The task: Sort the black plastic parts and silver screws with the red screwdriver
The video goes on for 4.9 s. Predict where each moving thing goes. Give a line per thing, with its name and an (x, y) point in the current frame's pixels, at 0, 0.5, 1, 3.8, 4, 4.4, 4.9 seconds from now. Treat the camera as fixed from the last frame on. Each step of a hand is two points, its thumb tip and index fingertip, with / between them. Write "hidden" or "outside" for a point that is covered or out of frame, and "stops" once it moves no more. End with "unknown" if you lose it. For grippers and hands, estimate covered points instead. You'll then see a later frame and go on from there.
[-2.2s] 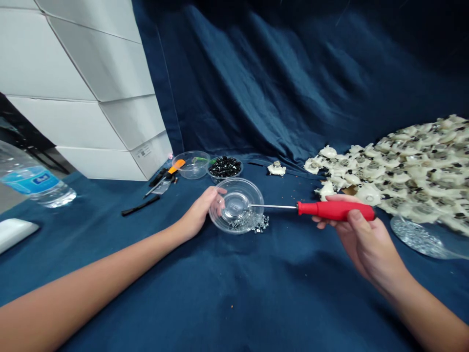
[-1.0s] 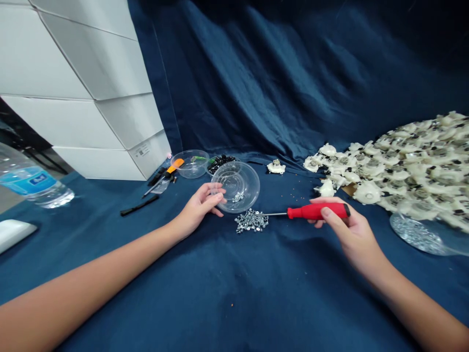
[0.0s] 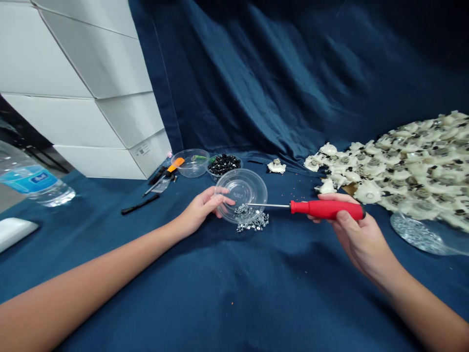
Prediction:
red-handled screwdriver: (311, 207) (303, 218) (312, 212) (314, 209) (317, 208) (312, 210) (311, 210)
left hand: (225, 196)/(229, 193) (221, 190)/(227, 192) (223, 193)/(229, 192) (230, 187)/(233, 187) stops
right hand: (336, 210)/(322, 198) (319, 212)/(309, 206) (341, 204)/(318, 200) (336, 200)/(322, 200) (341, 196)/(326, 197) (334, 200)/(321, 199) (335, 198)/(319, 200)

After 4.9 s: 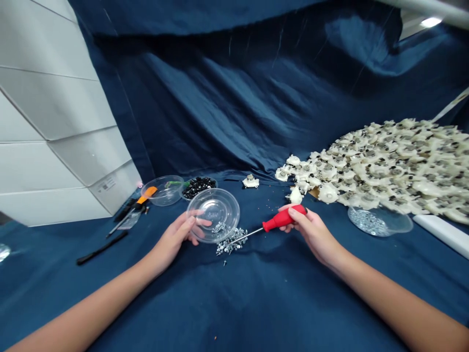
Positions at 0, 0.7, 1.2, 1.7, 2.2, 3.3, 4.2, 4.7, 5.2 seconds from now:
red-handled screwdriver: (274, 222) (277, 213) (269, 228) (275, 217) (279, 218) (273, 221) (260, 235) (272, 219) (262, 235)
right hand: (288, 209)/(280, 211) (294, 209)/(285, 204) (282, 220)/(277, 217) (292, 205)/(279, 208) (301, 208)/(290, 207) (291, 208)/(280, 210) (272, 230)/(266, 224) (288, 216)/(281, 209) (278, 230)/(270, 223)

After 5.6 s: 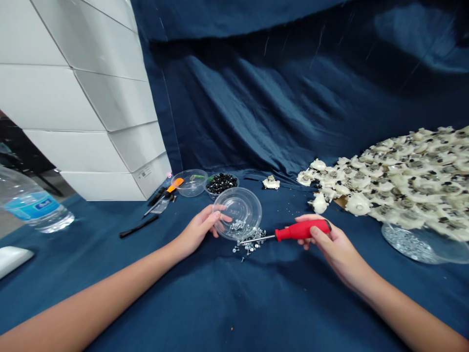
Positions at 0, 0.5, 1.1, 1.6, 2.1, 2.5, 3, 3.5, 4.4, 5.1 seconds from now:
red-handled screwdriver: (290, 232) (302, 220) (302, 224) (308, 220) (301, 222) (300, 229) (297, 225) (302, 223) (305, 224) (305, 218)
right hand: (307, 226)/(296, 221) (322, 220)/(311, 212) (319, 216)/(311, 215) (330, 207)/(314, 210) (323, 221)/(310, 211) (322, 221)/(309, 216) (316, 218)/(306, 214) (323, 224)/(312, 212) (328, 213)/(312, 212) (326, 215)/(315, 209)

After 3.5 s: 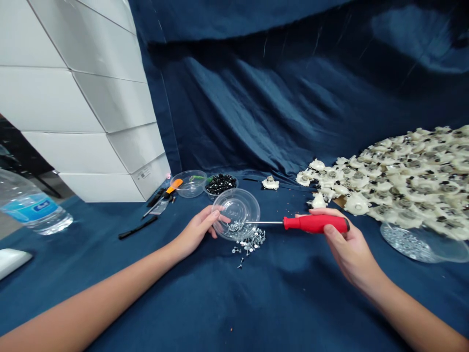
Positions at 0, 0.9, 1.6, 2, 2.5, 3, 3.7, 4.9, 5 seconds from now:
red-handled screwdriver: (301, 223) (304, 224) (304, 218) (302, 218) (302, 226) (311, 218) (297, 223) (296, 226) (292, 227)
left hand: (221, 210)/(227, 210) (221, 212)/(226, 210) (220, 210)/(226, 211) (218, 210)/(225, 211) (219, 211)/(226, 211) (214, 205)/(224, 210) stops
right hand: (321, 224)/(311, 212) (327, 213)/(311, 212) (325, 215)/(313, 209) (321, 218)/(312, 209) (320, 223)/(313, 217) (333, 213)/(321, 207) (312, 219)/(306, 214) (313, 221)/(304, 215) (307, 223)/(300, 217)

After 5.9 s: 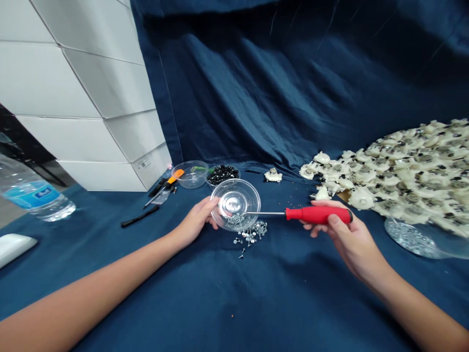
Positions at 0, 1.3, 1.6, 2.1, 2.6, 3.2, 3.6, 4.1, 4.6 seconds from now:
red-handled screwdriver: (303, 214) (291, 222) (294, 221) (294, 223) (311, 212) (303, 225) (292, 222) (306, 210) (305, 210)
right hand: (326, 215)/(313, 205) (311, 227)/(302, 212) (317, 223)/(306, 211) (310, 222)/(303, 213) (340, 207)/(318, 201) (329, 218)/(312, 211) (310, 218)/(300, 212) (329, 214)/(318, 201) (328, 212)/(313, 202)

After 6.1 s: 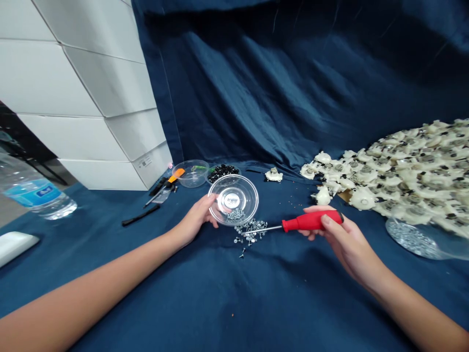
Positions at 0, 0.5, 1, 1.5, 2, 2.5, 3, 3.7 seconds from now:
red-handled screwdriver: (298, 223) (299, 218) (303, 212) (285, 224) (299, 222) (309, 217) (292, 219) (309, 213)
right hand: (320, 214)/(306, 211) (321, 209)/(306, 208) (328, 211)/(313, 202) (301, 223)/(292, 213) (325, 211)/(303, 210) (338, 218)/(320, 206) (310, 215)/(301, 209) (340, 218)/(324, 204)

